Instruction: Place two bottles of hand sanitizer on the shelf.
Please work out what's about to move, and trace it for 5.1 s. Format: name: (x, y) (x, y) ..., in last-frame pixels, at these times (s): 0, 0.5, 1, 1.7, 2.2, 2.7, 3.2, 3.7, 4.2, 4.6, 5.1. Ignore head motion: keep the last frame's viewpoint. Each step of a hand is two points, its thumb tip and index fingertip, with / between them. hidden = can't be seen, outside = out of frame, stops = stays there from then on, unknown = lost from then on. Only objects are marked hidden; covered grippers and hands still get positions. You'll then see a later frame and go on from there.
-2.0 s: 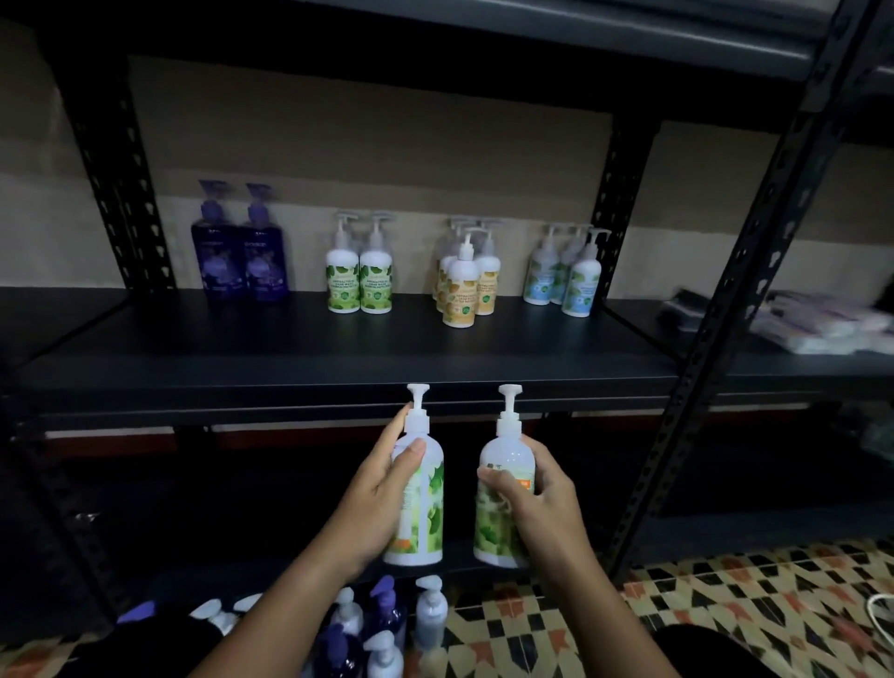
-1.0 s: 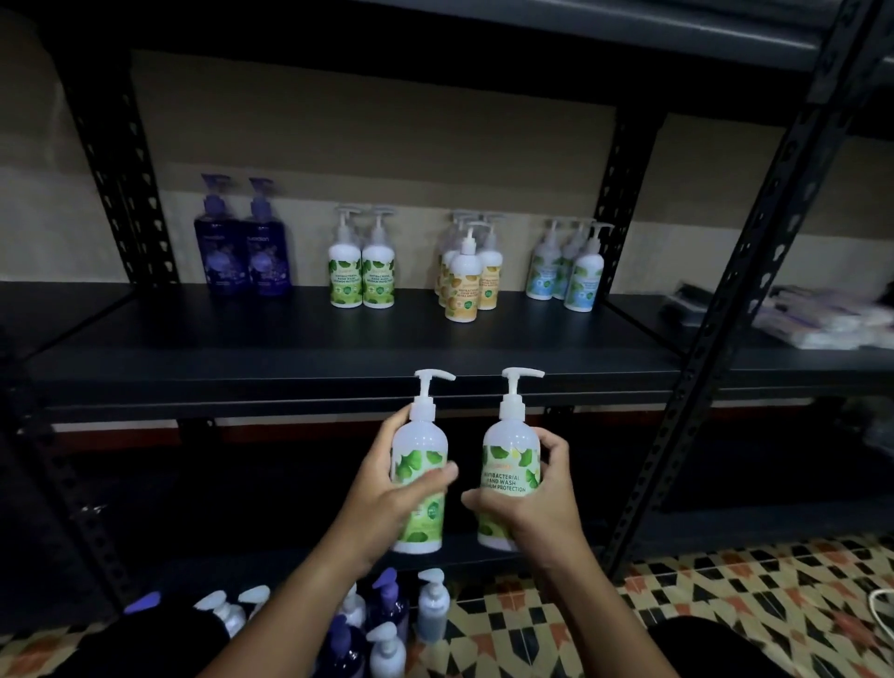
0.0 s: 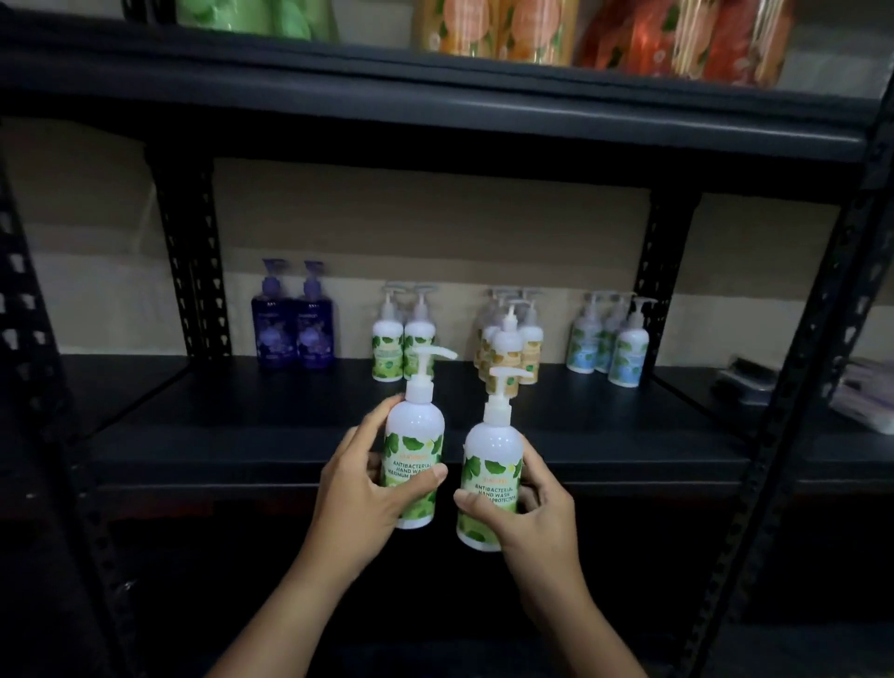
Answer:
white pump bottle with green label: (413, 464) (374, 401) (370, 395) (371, 392) (371, 391) (365, 393) (364, 395) (373, 405) (379, 400) (386, 376) (387, 366)
white pump bottle with green label: (490, 485) (432, 416) (422, 383) (422, 363) stops
left hand: (444, 474)/(408, 397) (402, 400)/(345, 336) (395, 393)/(356, 347) (393, 386)/(358, 343) (391, 386)/(361, 345) (386, 389)/(356, 346) (384, 391)/(353, 347) (393, 406)/(361, 364) (401, 408)/(369, 367) (405, 392)/(378, 367) (407, 385)/(381, 364)
right hand: (457, 503)/(492, 435) (405, 431)/(431, 374) (398, 403)/(424, 366) (396, 391)/(422, 366) (395, 389)/(425, 370) (394, 389)/(423, 372) (402, 398)/(449, 361) (409, 419)/(426, 400) stops

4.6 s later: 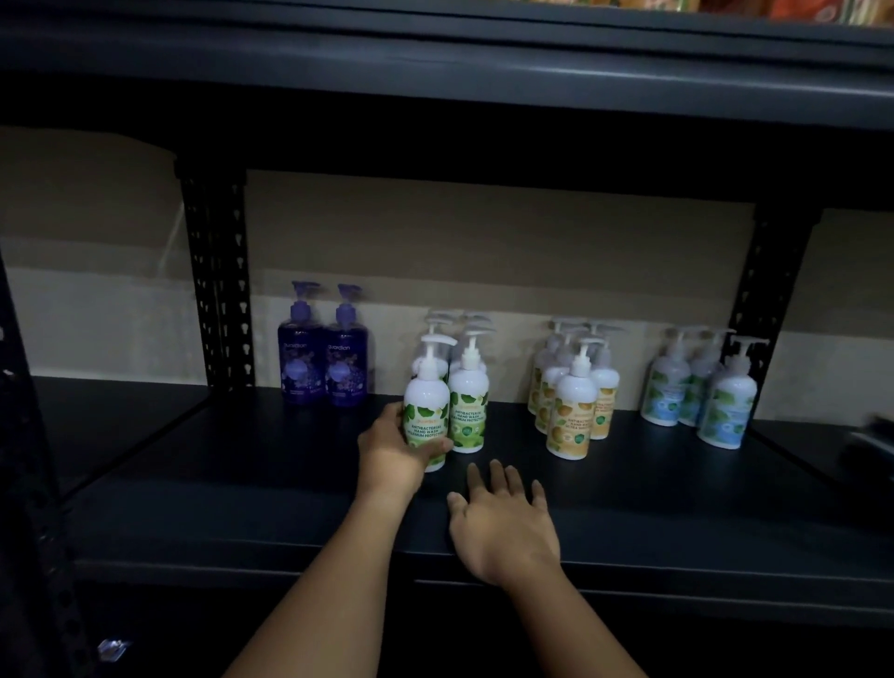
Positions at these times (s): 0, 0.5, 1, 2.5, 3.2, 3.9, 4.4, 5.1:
white pump bottle with green label: (426, 422) (427, 408) (428, 407) (423, 400) stops
left hand: (450, 449)/(418, 415) (451, 438)/(421, 409) (452, 436)/(422, 410) outside outside outside (513, 608)/(505, 642) outside/(494, 655)
right hand: (458, 490)/(475, 460) (457, 489)/(475, 459) (457, 489)/(475, 460) outside outside outside outside outside/(575, 668)

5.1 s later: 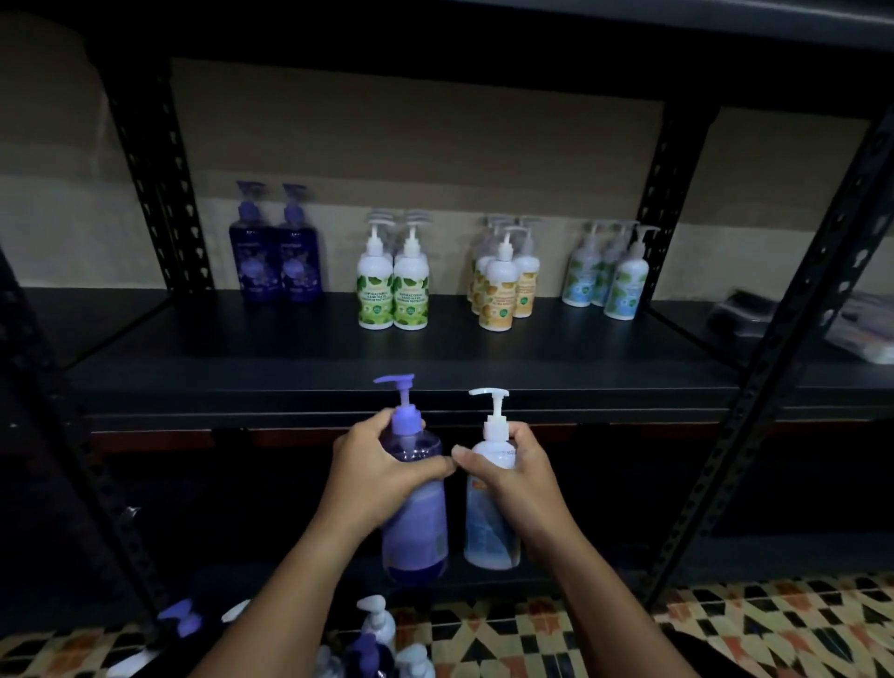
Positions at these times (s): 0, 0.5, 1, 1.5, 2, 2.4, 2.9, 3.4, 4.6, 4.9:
purple pump bottle: (413, 506) (405, 516) (403, 494) (407, 500) (406, 485) (413, 480) (446, 454) (527, 372) (552, 304) (551, 305)
white pump bottle with blue label: (492, 505) (496, 502) (498, 479) (497, 486) (505, 474) (500, 467) (517, 460) (597, 392) (604, 293) (602, 287)
left hand: (454, 469)/(423, 439) (465, 493)/(402, 422) (422, 443)/(417, 411) (456, 481)/(404, 421) (424, 435)/(411, 396) (441, 449)/(413, 408) (480, 414)/(454, 379) (569, 354)/(514, 307) (566, 283)/(530, 269) (564, 284)/(529, 270)
right hand: (456, 449)/(479, 443) (460, 494)/(488, 444) (477, 448)/(486, 414) (455, 488)/(501, 432) (463, 487)/(504, 422) (469, 474)/(496, 420) (488, 463)/(505, 412) (563, 397)/(588, 351) (584, 319)/(612, 297) (584, 313)/(619, 298)

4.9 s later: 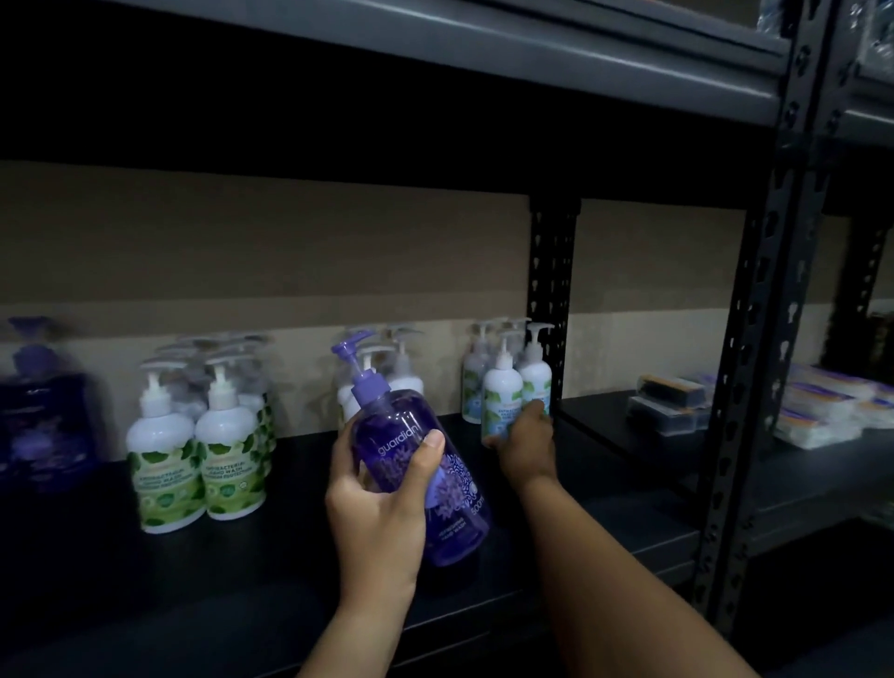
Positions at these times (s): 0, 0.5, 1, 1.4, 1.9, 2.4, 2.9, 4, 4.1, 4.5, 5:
purple pump bottle: (422, 475) (421, 476) (422, 476) (423, 477) (416, 489) (203, 579) outside outside outside outside outside
left hand: (436, 440)/(390, 413) (442, 435)/(396, 415) (436, 438)/(395, 413) (437, 440)/(395, 414) (438, 458)/(397, 420) (252, 550)/(200, 443) outside outside outside outside outside
right hand: (487, 439)/(525, 413) (487, 433)/(519, 418) (484, 431)/(518, 414) (485, 432)/(516, 415) (476, 464)/(499, 439) (335, 573)/(349, 561) outside outside outside outside outside

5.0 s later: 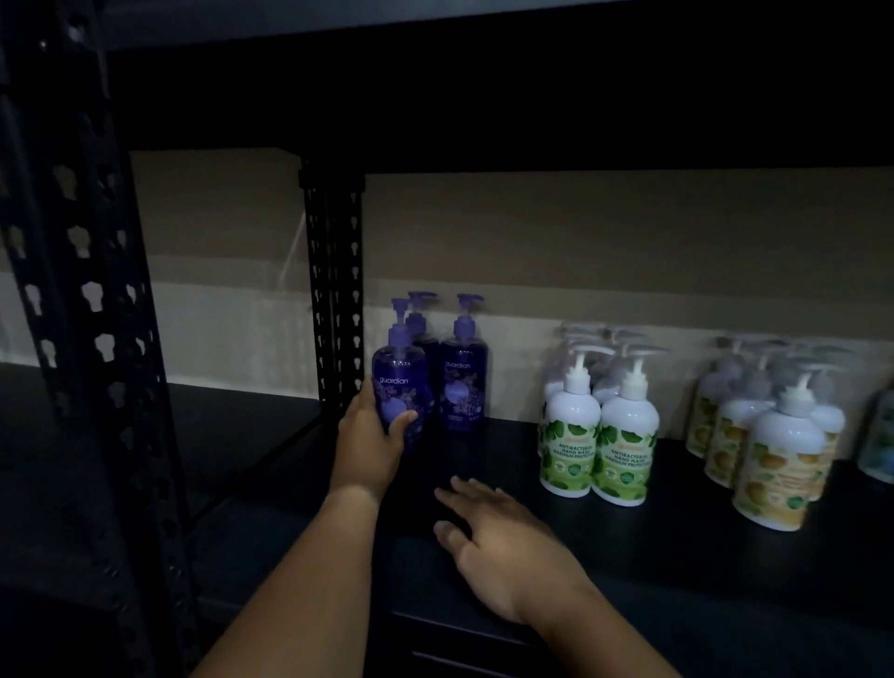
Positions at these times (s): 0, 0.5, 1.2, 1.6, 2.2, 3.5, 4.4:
left hand: (410, 414)/(385, 375) (402, 410)/(363, 373) (412, 490)/(387, 446) outside/(496, 642) outside outside outside
right hand: (440, 516)/(435, 475) (439, 517)/(434, 476) (435, 525)/(457, 521) outside/(498, 635) outside outside outside

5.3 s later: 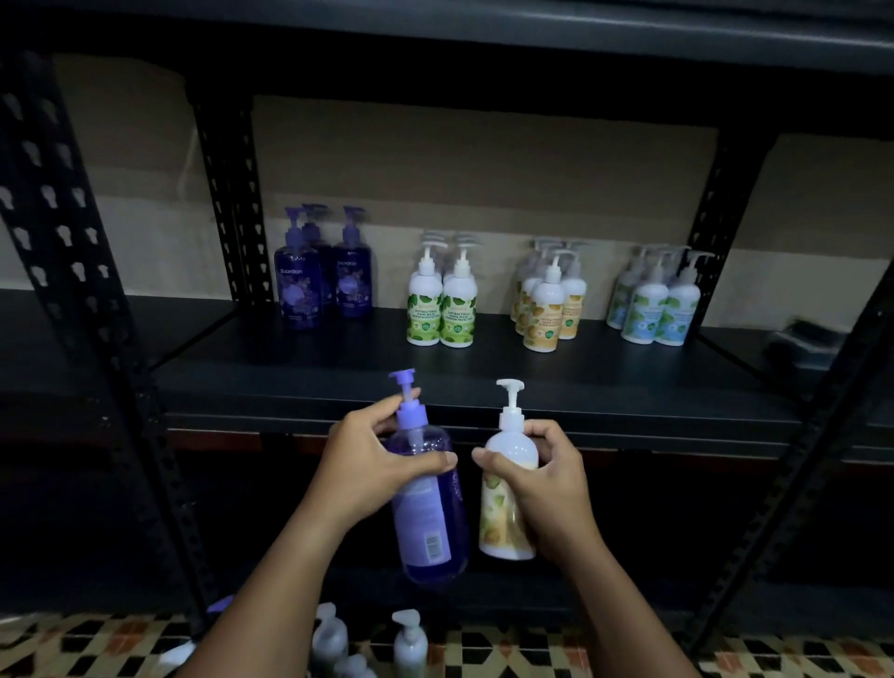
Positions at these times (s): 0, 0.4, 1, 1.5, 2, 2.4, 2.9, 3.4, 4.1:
purple pump bottle: (425, 503) (402, 508) (404, 482) (397, 485) (405, 468) (436, 425) (491, 331) (497, 323) (480, 322)
white pump bottle with orange label: (508, 495) (508, 484) (504, 470) (515, 476) (508, 471) (531, 454) (598, 367) (593, 336) (579, 316)
left hand: (456, 465)/(428, 397) (458, 476)/(420, 389) (408, 433)/(398, 369) (427, 444)/(391, 402) (432, 414)/(413, 378) (468, 396)/(429, 355) (508, 295)/(473, 269) (500, 295)/(458, 277) (475, 294)/(437, 279)
right hand: (472, 456)/(509, 436) (491, 432)/(498, 418) (486, 443)/(500, 410) (472, 475)/(515, 425) (478, 466)/(506, 408) (499, 453)/(529, 395) (566, 366)/(607, 317) (569, 354)/(605, 320) (558, 347)/(584, 315)

